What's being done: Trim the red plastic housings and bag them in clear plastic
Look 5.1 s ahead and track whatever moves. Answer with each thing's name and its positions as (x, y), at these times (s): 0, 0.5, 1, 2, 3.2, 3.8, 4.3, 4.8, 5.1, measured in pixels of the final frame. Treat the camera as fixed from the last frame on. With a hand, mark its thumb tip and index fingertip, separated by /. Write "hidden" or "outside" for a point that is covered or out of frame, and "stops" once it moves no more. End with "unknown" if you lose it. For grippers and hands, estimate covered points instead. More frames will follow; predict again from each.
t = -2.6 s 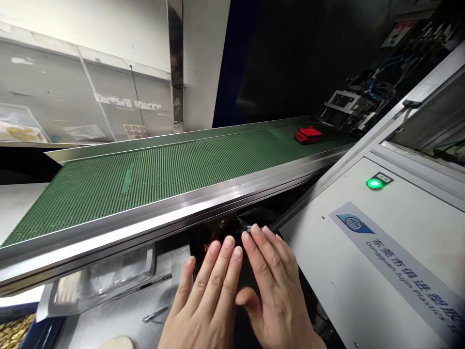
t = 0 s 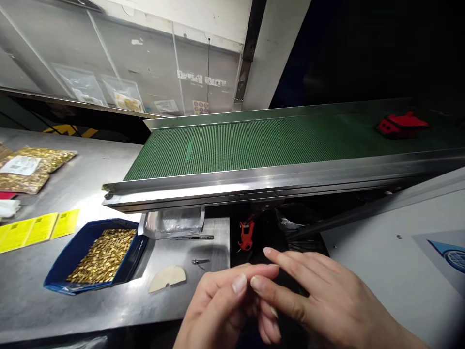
right hand: (295, 289)/(257, 283) (288, 314)/(256, 288) unknown

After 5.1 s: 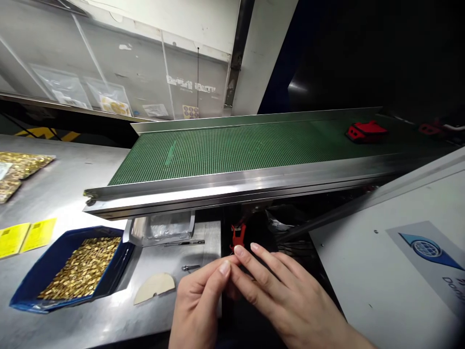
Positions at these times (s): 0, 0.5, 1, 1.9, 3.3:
left hand: (230, 264)/(243, 269) (257, 289)/(264, 277) (219, 271)/(234, 273) (227, 285)/(225, 296) (181, 277)/(174, 283)
right hand: (267, 294)/(229, 269) (258, 282)/(259, 234) (245, 324)/(214, 315) (256, 311)/(241, 282) (176, 282)/(171, 269)

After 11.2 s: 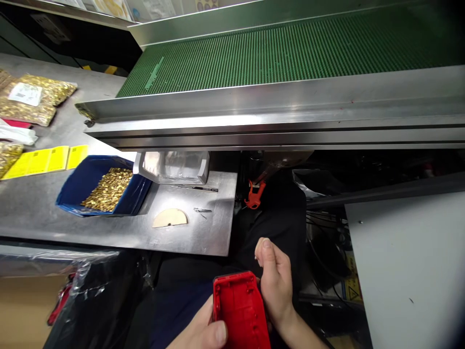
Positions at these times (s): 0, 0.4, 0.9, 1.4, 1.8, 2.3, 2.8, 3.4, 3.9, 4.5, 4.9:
red and black plastic housing: (240, 310) (238, 310) (197, 329) (203, 336) (200, 329) (209, 332) (218, 331) (208, 337) (209, 344) (209, 338) (193, 322)
metal nail clipper: (203, 211) (203, 211) (203, 211) (219, 276) (208, 305) (216, 309) (228, 231) (212, 293) (210, 297) (224, 222) (213, 214)
left hand: (223, 331)/(253, 290) (219, 316)/(251, 283) (165, 326)/(205, 277) outside/(207, 278) outside/(218, 278) outside/(227, 278) (205, 336)/(218, 273) (203, 340)/(232, 306) (205, 346)/(232, 319) (189, 346)/(224, 283) unknown
right hand: (265, 241)/(262, 269) (249, 243)/(243, 251) (204, 220)/(203, 213) (217, 284)/(212, 271) (213, 321)/(204, 309) (219, 319)/(217, 324) (229, 238)/(229, 232) (219, 302)/(208, 295) (219, 301)/(207, 292) (218, 229)/(222, 218) (205, 222)/(209, 212)

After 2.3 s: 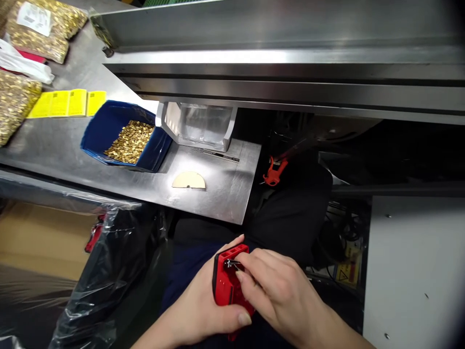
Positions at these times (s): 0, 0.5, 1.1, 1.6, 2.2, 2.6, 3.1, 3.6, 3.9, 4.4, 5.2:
red and black plastic housing: (230, 282) (235, 283) (231, 287) (231, 292) (228, 286) (212, 272) (197, 257) (180, 245) (177, 243) (190, 238) (211, 229)
metal nail clipper: (234, 265) (244, 200) (231, 251) (228, 253) (241, 191) (230, 182) (224, 176) stops
beige half-round pad: (189, 180) (189, 180) (189, 180) (189, 180) (189, 180) (189, 180) (189, 180) (189, 180) (185, 188) (209, 219) (243, 230)
left hand: (250, 319)/(245, 241) (228, 285)/(233, 235) (230, 289)/(251, 265) (232, 294)/(250, 275) (213, 290)/(240, 245) unknown
right hand: (240, 273)/(235, 277) (246, 206)/(246, 200) (239, 260)/(229, 252) (238, 259)/(228, 249) (236, 195)/(241, 186) (222, 187)/(227, 179) (220, 178)/(226, 171) (197, 181)/(197, 181) (188, 194)/(184, 184) (197, 238)/(198, 226) (225, 232)/(227, 219)

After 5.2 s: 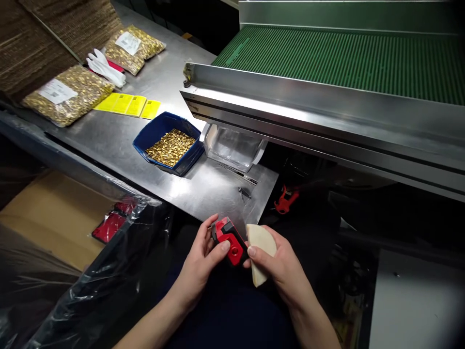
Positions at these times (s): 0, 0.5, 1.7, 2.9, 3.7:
red and black plastic housing: (230, 241) (232, 250) (234, 254) (233, 257) (228, 253)
beige half-round pad: (260, 250) (277, 246) (267, 266) (269, 258) (266, 272)
left hand: (228, 238)/(219, 217) (232, 243)/(226, 224) (234, 246)/(231, 229) (238, 297)/(219, 217) (229, 261)/(218, 216)
right hand: (247, 247)/(246, 235) (259, 254)/(258, 248) (250, 278)/(240, 252) (247, 268)/(252, 256) (244, 273)/(253, 264)

